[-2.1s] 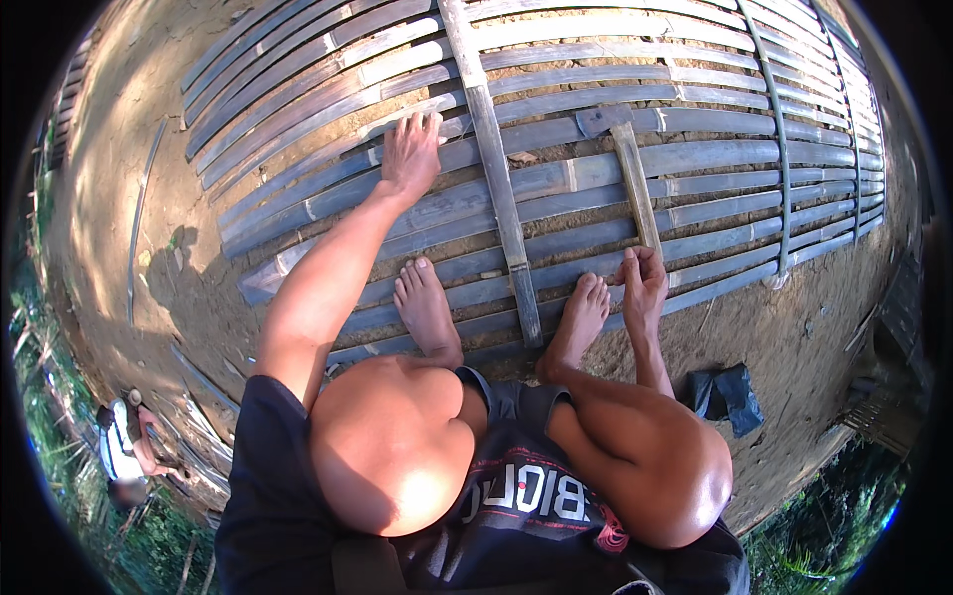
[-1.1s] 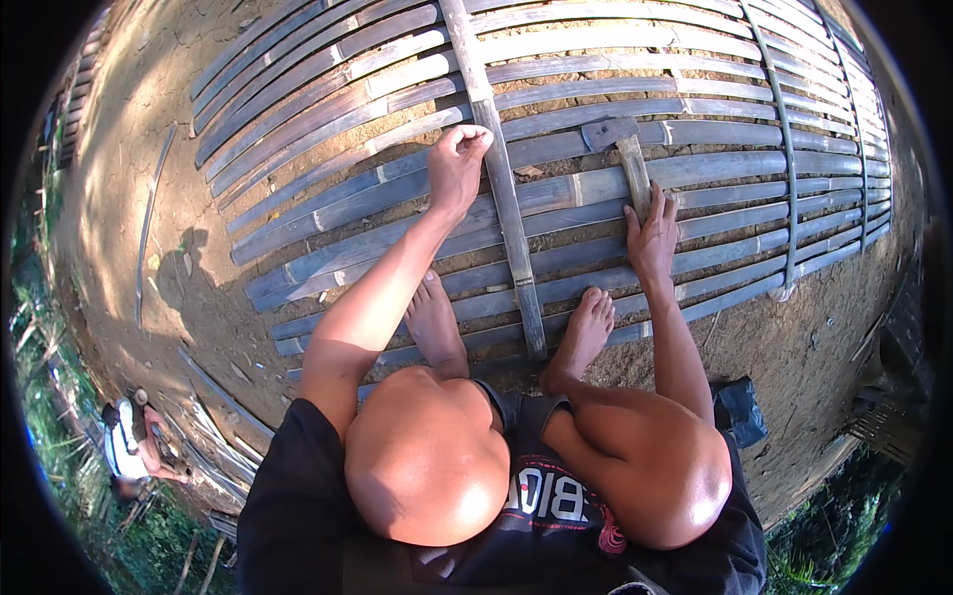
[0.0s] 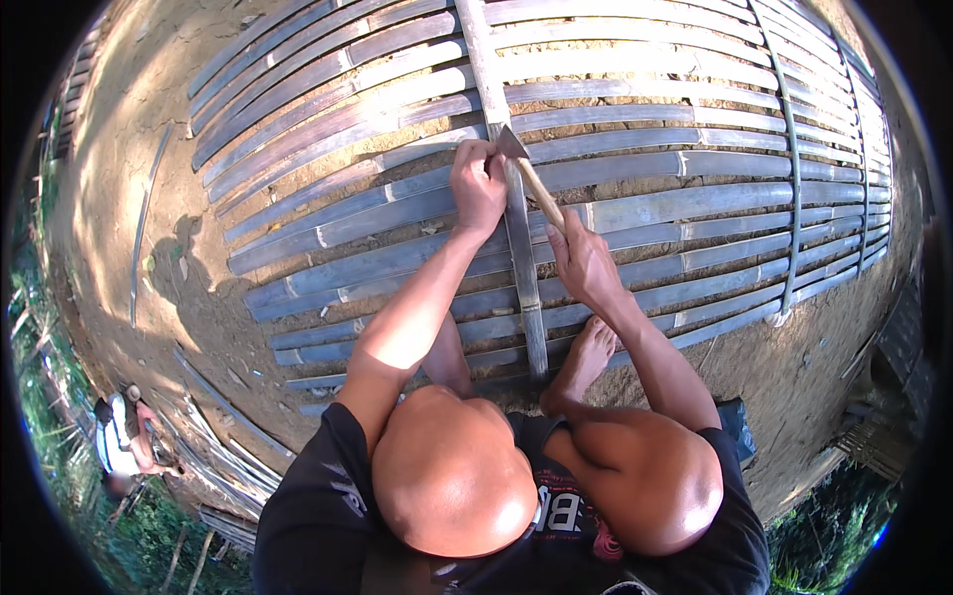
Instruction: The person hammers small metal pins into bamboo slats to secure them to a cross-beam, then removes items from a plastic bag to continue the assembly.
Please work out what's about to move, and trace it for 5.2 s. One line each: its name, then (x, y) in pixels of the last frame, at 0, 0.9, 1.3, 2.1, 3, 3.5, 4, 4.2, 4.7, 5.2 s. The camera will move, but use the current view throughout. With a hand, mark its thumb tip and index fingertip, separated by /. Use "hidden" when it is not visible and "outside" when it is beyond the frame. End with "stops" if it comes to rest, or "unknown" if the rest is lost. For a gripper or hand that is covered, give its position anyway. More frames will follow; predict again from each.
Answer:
hatchet with wooden handle: (536, 187) (609, 223) (587, 216) (593, 224) (634, 251) (623, 235) (528, 180) (540, 188) (589, 211) (578, 213)
left hand: (499, 155)/(498, 152) (465, 168)/(455, 157) (459, 172)/(458, 149) (457, 172)/(454, 149) (481, 145)/(484, 140) (494, 142)/(494, 140) (497, 147)/(493, 145) (499, 150)/(496, 146) (470, 178)/(460, 157) (463, 170)/(459, 146)
right hand: (551, 239)/(559, 219) (602, 260)/(602, 253) (587, 258)/(588, 263) (595, 262)/(606, 248) (622, 286)/(626, 276) (612, 272)/(616, 258) (544, 229)/(550, 214) (541, 235)/(550, 211) (592, 256)/(591, 247) (581, 257)/(580, 248)

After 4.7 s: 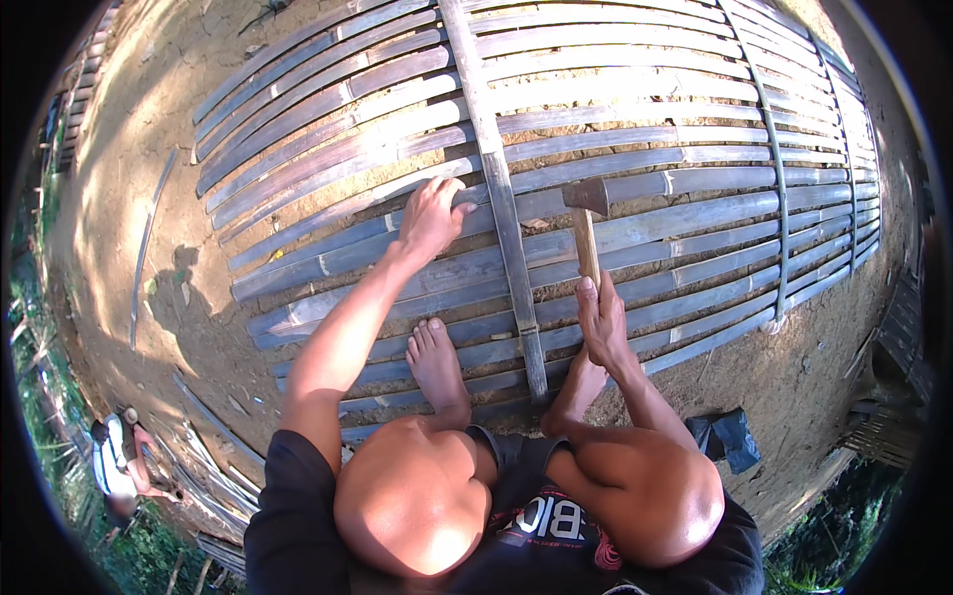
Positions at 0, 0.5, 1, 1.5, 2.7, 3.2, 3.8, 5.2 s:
hatchet with wooden handle: (584, 234) (576, 234) (562, 234) (558, 231) (560, 216) (561, 223) (552, 218) (586, 191)
long gray bamboo slat: (557, 174) (556, 168) (557, 166) (555, 163) (590, 162) (556, 165) (570, 162) (545, 164)
left hand: (470, 207)/(460, 187) (463, 199)/(459, 176) (463, 199)/(459, 178) (464, 195)/(461, 173) (457, 203)/(453, 174) (454, 196)/(460, 173) (454, 192)/(459, 169) (451, 186)/(458, 177)
right hand: (589, 278)/(587, 269) (578, 279)/(577, 272) (567, 278)/(569, 272) (563, 277)/(564, 265) (556, 263)/(565, 249) (566, 270)/(570, 263) (559, 266)/(565, 253) (577, 248)/(580, 229)

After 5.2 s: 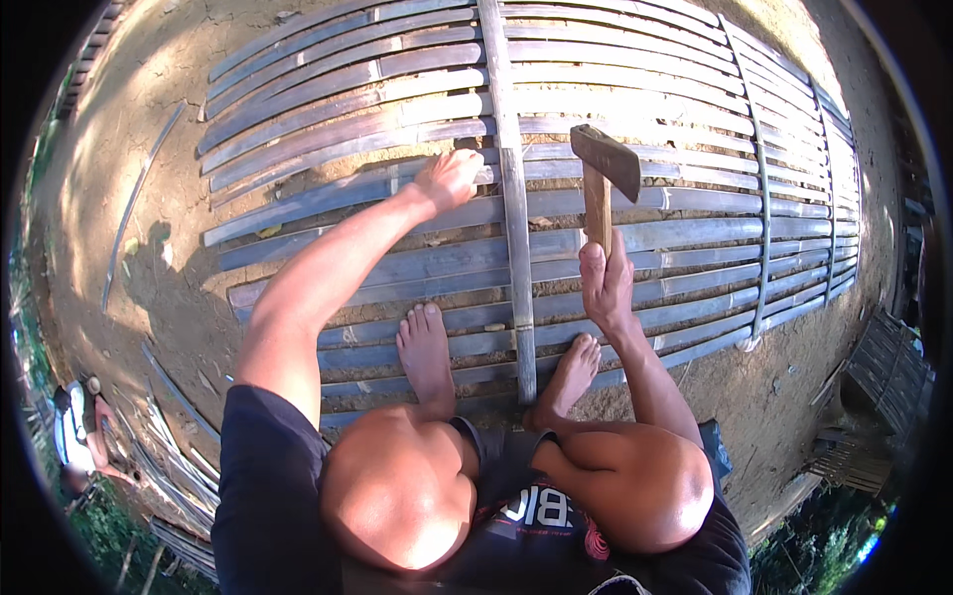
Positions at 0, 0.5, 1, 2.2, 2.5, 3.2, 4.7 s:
hatchet with wooden handle: (597, 196) (545, 200) (574, 214) (564, 189) (565, 206) (564, 219) (570, 221)
long gray bamboo slat: (557, 170) (575, 171) (541, 175) (594, 177) (593, 177) (589, 175) (562, 179)
left hand: (463, 179)/(470, 172) (468, 180)/(474, 166) (462, 189)/(466, 181) (510, 201)/(477, 180) (482, 192)/(478, 177) (488, 195)/(489, 174) (509, 281)/(507, 236)
right hand: (585, 247)/(587, 231) (555, 250)/(566, 226) (557, 253)/(565, 231) (565, 226)/(569, 219) (572, 250)/(576, 244) (570, 260)/(571, 249) (593, 260)/(588, 255)

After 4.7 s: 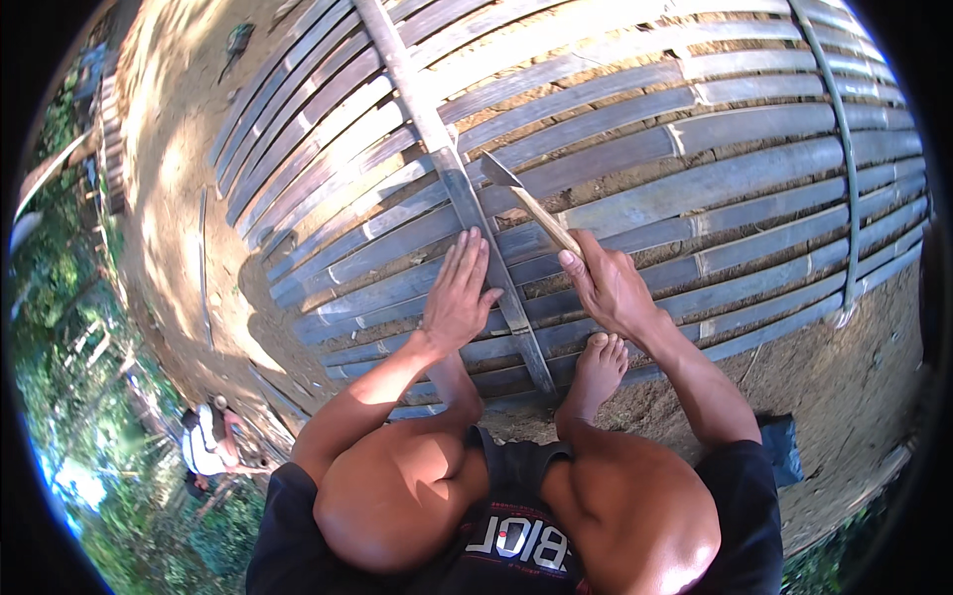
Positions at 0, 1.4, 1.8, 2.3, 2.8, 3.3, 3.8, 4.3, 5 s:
hatchet with wooden handle: (533, 210) (675, 249) (546, 383) (515, 355) (548, 334) (617, 293) (628, 283) stops
long gray bamboo slat: (536, 144) (536, 144) (543, 133) (543, 131) (545, 127) (532, 129) (519, 137) (515, 138) (524, 139)
left hand: (498, 283)/(481, 237) (455, 211)/(451, 190) (445, 192)/(449, 166) (440, 188)/(440, 159) (442, 190)/(444, 158) (432, 184)/(436, 165) (456, 174)/(447, 182) (449, 154)/(449, 156) (450, 163)/(436, 171)
right hand: (567, 255)/(574, 242) (665, 294)/(669, 292) (498, 539)/(522, 482) (499, 542)/(516, 487) (552, 531)/(567, 493) (617, 370)/(622, 366) (625, 331)/(627, 337) (624, 332)/(625, 342) (622, 337)/(622, 328)

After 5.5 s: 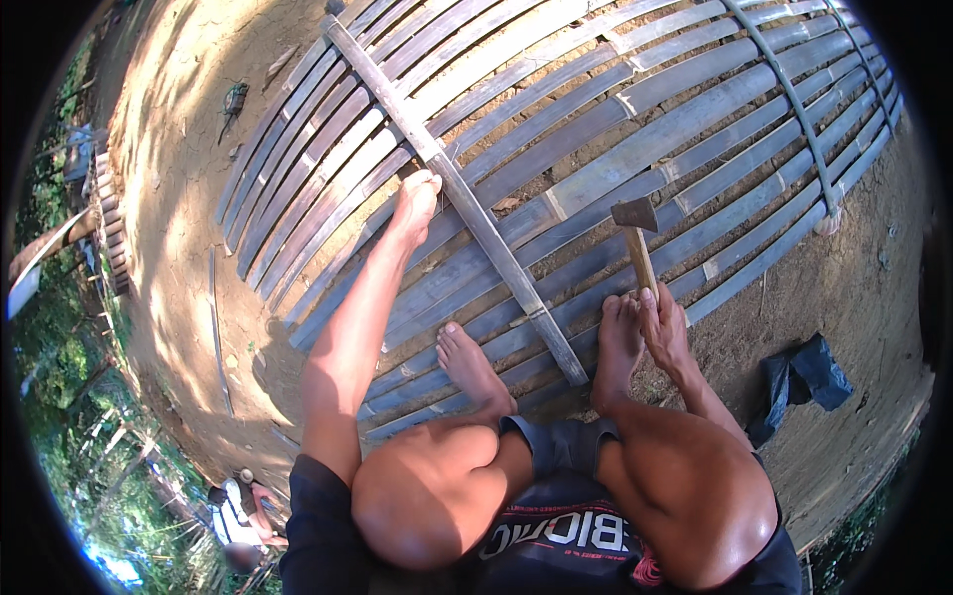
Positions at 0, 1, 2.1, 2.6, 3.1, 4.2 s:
hatchet with wooden handle: (639, 250) (699, 333) (699, 333) (699, 333) (705, 331) (562, 210)
long gray bamboo slat: (503, 149) (482, 127) (503, 149) stops
small metal nail: hidden hidden (587, 282) (543, 260) (453, 167) (457, 170)
left hand: (437, 179)/(432, 191) (386, 209)/(391, 204) (568, 275)/(571, 255) (534, 262)/(538, 251) (450, 171)/(451, 164) (455, 168)/(452, 169)
right hand: (644, 298)/(643, 292) (786, 376)/(785, 376) (615, 275)/(608, 273) (609, 256)/(602, 262) (706, 430)/(705, 426) (573, 246)/(577, 234)

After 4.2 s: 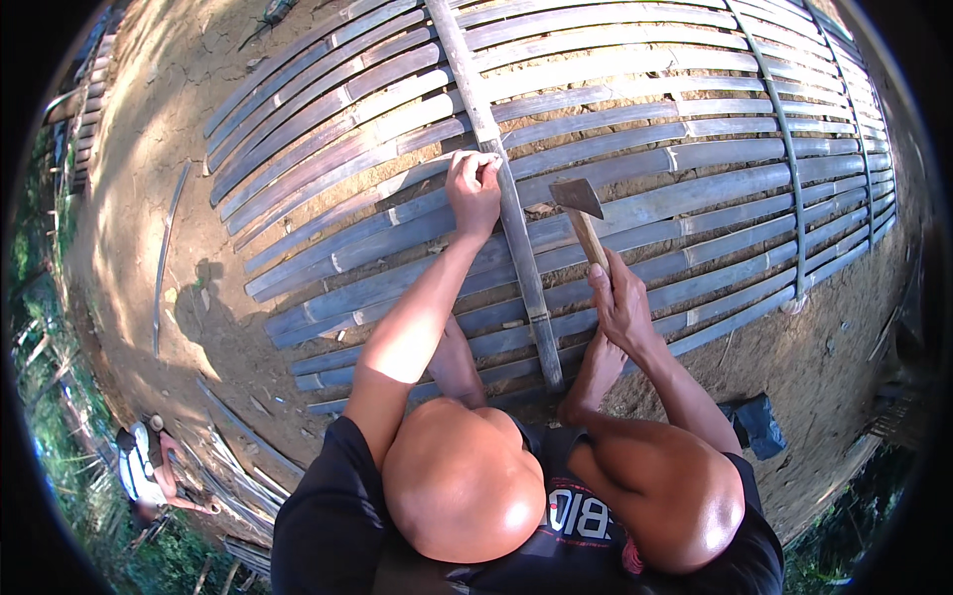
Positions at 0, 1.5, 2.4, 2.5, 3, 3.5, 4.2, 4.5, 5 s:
hatchet with wooden handle: (585, 231) (537, 169) (585, 232) (582, 239) (580, 238) (583, 238) (550, 186) (559, 184) (553, 190)
long gray bamboo slat: (554, 158) (554, 158) (560, 154) (558, 156) (556, 148) (558, 153) (571, 142) stops
left hand: (494, 158)/(491, 158) (498, 159)/(494, 158) (461, 194)/(472, 165) (463, 192)/(468, 168) (464, 182)/(471, 160) (473, 185)/(472, 162) (468, 179)/(475, 158) (500, 178)/(473, 165) (501, 178)/(478, 163)
right hand: (596, 267)/(596, 257) (551, 197)/(558, 197) (592, 265)/(591, 265) (588, 269)/(586, 267) (585, 273)/(588, 270) (589, 272)/(590, 265) (565, 226)/(571, 224) stops

